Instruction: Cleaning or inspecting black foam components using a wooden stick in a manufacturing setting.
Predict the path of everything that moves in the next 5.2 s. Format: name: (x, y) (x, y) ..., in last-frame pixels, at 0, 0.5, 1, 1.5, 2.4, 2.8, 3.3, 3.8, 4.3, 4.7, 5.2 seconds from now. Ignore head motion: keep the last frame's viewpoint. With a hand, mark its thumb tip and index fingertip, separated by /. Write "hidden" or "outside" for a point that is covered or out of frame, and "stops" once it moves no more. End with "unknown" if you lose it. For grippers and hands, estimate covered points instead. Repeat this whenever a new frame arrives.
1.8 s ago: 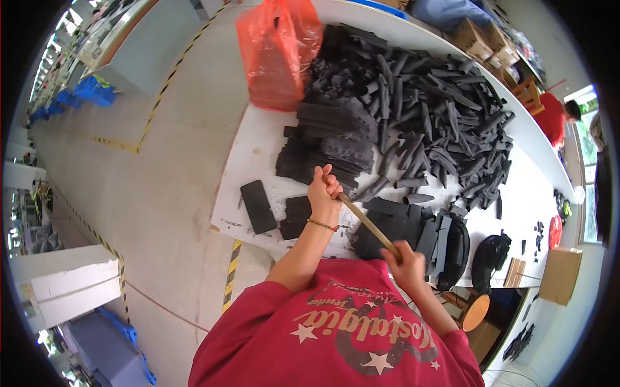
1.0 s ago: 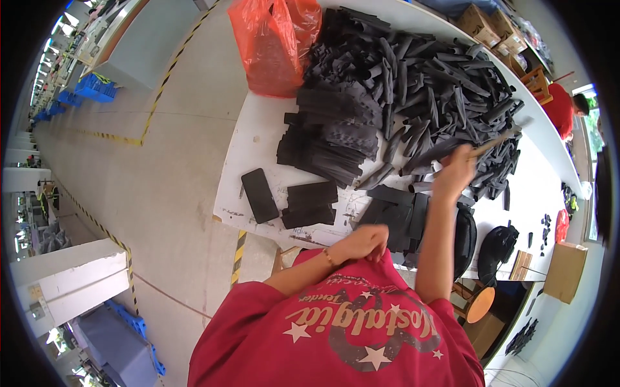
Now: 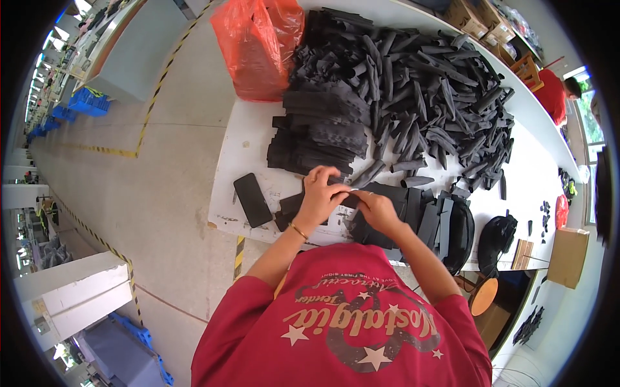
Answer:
wooden stick: (349, 192) (321, 187) (346, 218) (349, 239) (398, 123) (399, 108) (398, 117) (456, 101) (384, 158) (359, 203) (330, 186)
black fabric sleeve: (347, 195) (318, 192) (320, 198) (309, 206) (364, 176) (403, 144) (383, 144) (430, 98) hidden hidden hidden
black fabric sleeve: hidden hidden hidden hidden (303, 195) (303, 195) (303, 195) (303, 195) (318, 190) (319, 193) (322, 185)
left hand: (345, 194)/(347, 186) (313, 174)/(322, 174) (300, 165)/(312, 165) (283, 171)/(293, 172) (363, 195)/(363, 209) (353, 192)/(353, 197) (369, 139)/(370, 146) (372, 210)/(371, 221) (314, 193)/(310, 186) (315, 192)/(314, 189) (318, 176)/(293, 163)
right hand: (358, 203)/(355, 196) (341, 208)/(342, 205) (366, 240)/(372, 242) (386, 267)/(391, 268) (377, 156)/(380, 169) (395, 137)/(406, 140) (384, 145)/(382, 148) (436, 112)/(432, 115) (399, 182)/(396, 182) (387, 216)/(386, 213) (353, 207)/(348, 200)

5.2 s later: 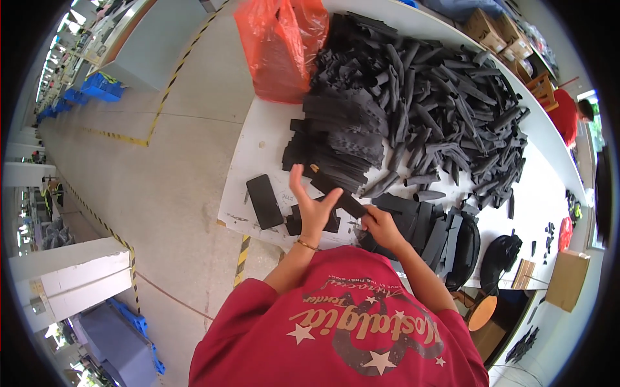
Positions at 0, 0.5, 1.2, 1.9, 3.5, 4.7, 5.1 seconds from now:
wooden stick: (343, 194) (341, 220) (378, 163) (477, 134) (341, 215) (477, 149) (373, 213)
black fabric sleeve: (339, 195) (311, 191) (352, 205) (418, 163) hidden hidden hidden
black fabric sleeve: hidden hidden hidden (314, 206) (320, 199) (421, 169) hidden
black fabric sleeve: hidden hidden hidden hidden hidden (311, 218) (325, 219)
left hand: (334, 185)/(310, 170) (302, 171)/(310, 176) (345, 165)/(346, 160) (371, 235)/(365, 244) (309, 179)/(315, 179) (379, 230)/(375, 238) (324, 213)/(322, 210)
right hand: (365, 217)/(360, 210) (361, 240)/(362, 240) (369, 201)/(369, 199) (449, 147)/(444, 156) (352, 225)/(355, 225) (449, 152)/(444, 156) (401, 220)/(400, 215)

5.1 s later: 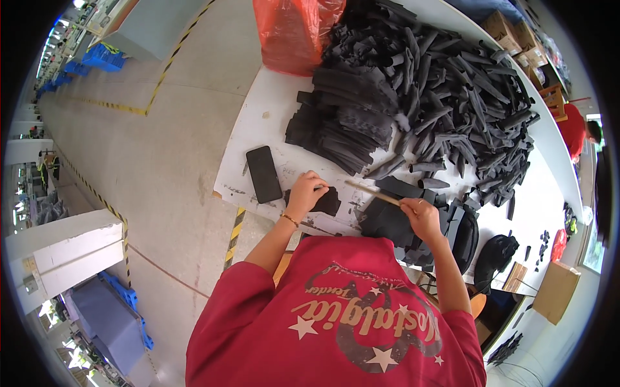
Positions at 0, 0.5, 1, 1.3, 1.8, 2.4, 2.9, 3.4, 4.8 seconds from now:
wooden stick: (377, 194) (361, 186) (346, 187) (353, 209) (366, 146) (491, 121) (370, 200) (335, 180) (376, 134)
black fabric sleeve: (327, 196) (358, 182) (330, 174) (329, 183) (356, 182) (444, 138) hidden hidden hidden
black fabric sleeve: hidden hidden hidden hidden hidden (317, 194) (329, 192) (326, 173) (380, 175)
left hand: (326, 189)/(324, 187) (358, 187)/(358, 175) (324, 151)/(332, 155) (311, 145)/(319, 149) (329, 145)/(338, 149) (362, 210)/(360, 216) (325, 185)/(326, 183) (328, 169)/(313, 159) (382, 187)/(380, 196)
right hand: (406, 205)/(405, 200) (373, 196)/(371, 189) (356, 200)/(358, 200) (376, 235)/(379, 236) (368, 193)/(373, 185) (461, 146)/(462, 152) (399, 210)/(399, 206) (360, 201)/(358, 195) (386, 175)/(387, 177)

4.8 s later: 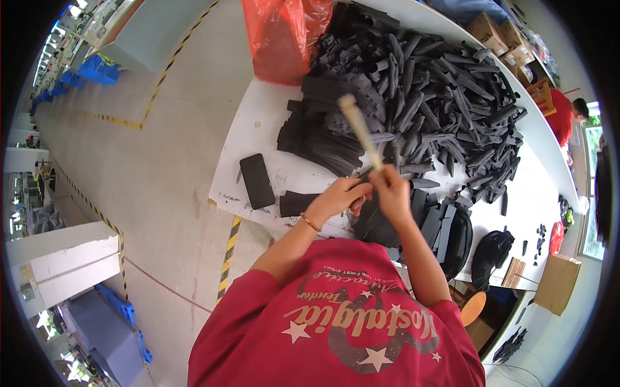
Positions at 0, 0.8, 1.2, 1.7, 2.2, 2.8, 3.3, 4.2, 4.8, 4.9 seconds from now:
wooden stick: (363, 136) (360, 203) (345, 187) (330, 198) (363, 204) (371, 176) (410, 120) (364, 205) (360, 204) (360, 201)
black fabric sleeve: (298, 200) (322, 199) (344, 186) (304, 176) (343, 183) (359, 203) (379, 179) hidden hidden hidden
black fabric sleeve: hidden hidden hidden hidden hidden hidden (306, 202) (323, 203) (322, 196) (322, 195)
left hand: (371, 187)/(370, 196) (317, 193)/(318, 190) (345, 186)/(340, 173) (305, 157)/(312, 162) (330, 155)/(344, 163) (321, 160)/(332, 165) (373, 205)/(371, 219) (320, 198)/(318, 195) (321, 191)/(322, 187) (321, 190)/(322, 187)
right hand: (375, 175)/(376, 178) (391, 213)/(390, 209) (363, 203)/(362, 197) (347, 216)/(350, 217) (376, 227)/(380, 227) (376, 214)/(381, 210) (402, 151)/(400, 160) (390, 219)/(390, 214) stops

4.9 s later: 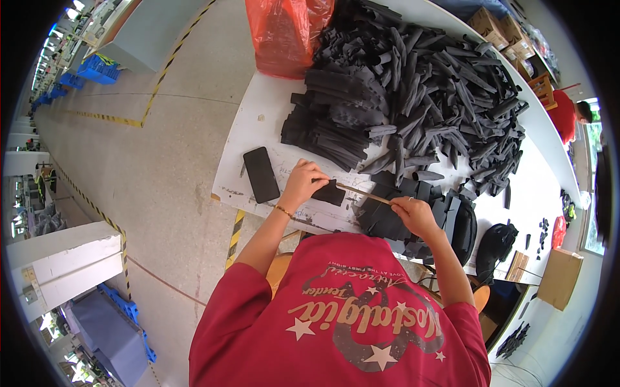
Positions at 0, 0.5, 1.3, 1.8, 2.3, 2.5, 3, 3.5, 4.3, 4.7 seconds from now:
wooden stick: (365, 193) (365, 193) (360, 194) (329, 183) (356, 196) (345, 201) (339, 170) (371, 137) (429, 123) (377, 201)
black fabric sleeve: (326, 188) (327, 187) (340, 191) (328, 185) (335, 175) (320, 176) (343, 187) (360, 174) hidden hidden
black fabric sleeve: (333, 198) (333, 198) (333, 198) (333, 198) (333, 198) (333, 198) (333, 198) (333, 198) (328, 193) (331, 186)
left hand: (325, 183)/(327, 179) (326, 182)/(327, 178) (343, 189)/(344, 185) (319, 163)/(327, 164) (307, 151)/(323, 152) (317, 155)/(326, 163) (311, 153)/(316, 160) (357, 160)/(359, 158) (330, 188)/(329, 185) (328, 181)/(328, 177)
right hand: (394, 208)/(393, 204) (394, 208)/(393, 203) (377, 206)/(376, 200) (351, 203)/(354, 203) (372, 221)/(375, 221) (364, 221)/(367, 222) (356, 204)/(363, 188) (368, 171)/(371, 172) (435, 156)/(433, 155) (402, 217)/(402, 212)

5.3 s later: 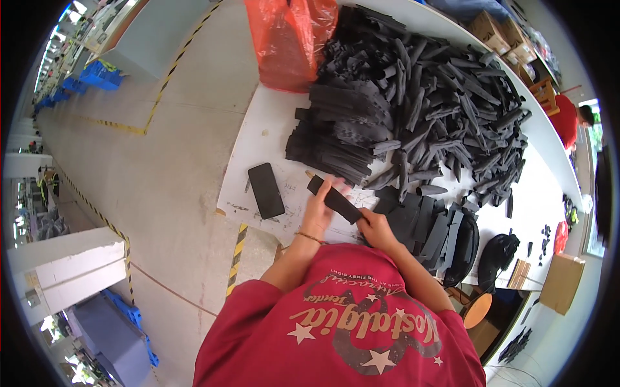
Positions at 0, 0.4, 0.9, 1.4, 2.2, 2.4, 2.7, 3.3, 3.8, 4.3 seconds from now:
wooden stick: (338, 199) (344, 212) (370, 216) (392, 214) (453, 123) (482, 115) (404, 142) (400, 147) (402, 149) (408, 170)
black fabric sleeve: (335, 200) (320, 193) (347, 190) (328, 192) (417, 167) hidden hidden hidden hidden hidden
left hand: (333, 183)/(334, 178) (317, 169)/(323, 172) (340, 170)/(352, 178) (297, 154)/(308, 160) (389, 196)/(383, 199) (371, 146)/(369, 145) (348, 129)/(350, 122) (351, 132)/(354, 126) (374, 141)/(375, 138) (384, 139)/(383, 137)
right hand: (360, 220)/(357, 215) (360, 231)/(364, 234) (384, 240)/(389, 244) (397, 260)/(403, 245) (439, 160)/(437, 164) (471, 148)/(474, 146) (420, 173)/(421, 170) (409, 175)/(411, 170) (406, 176)/(408, 175) (427, 189)/(426, 180)

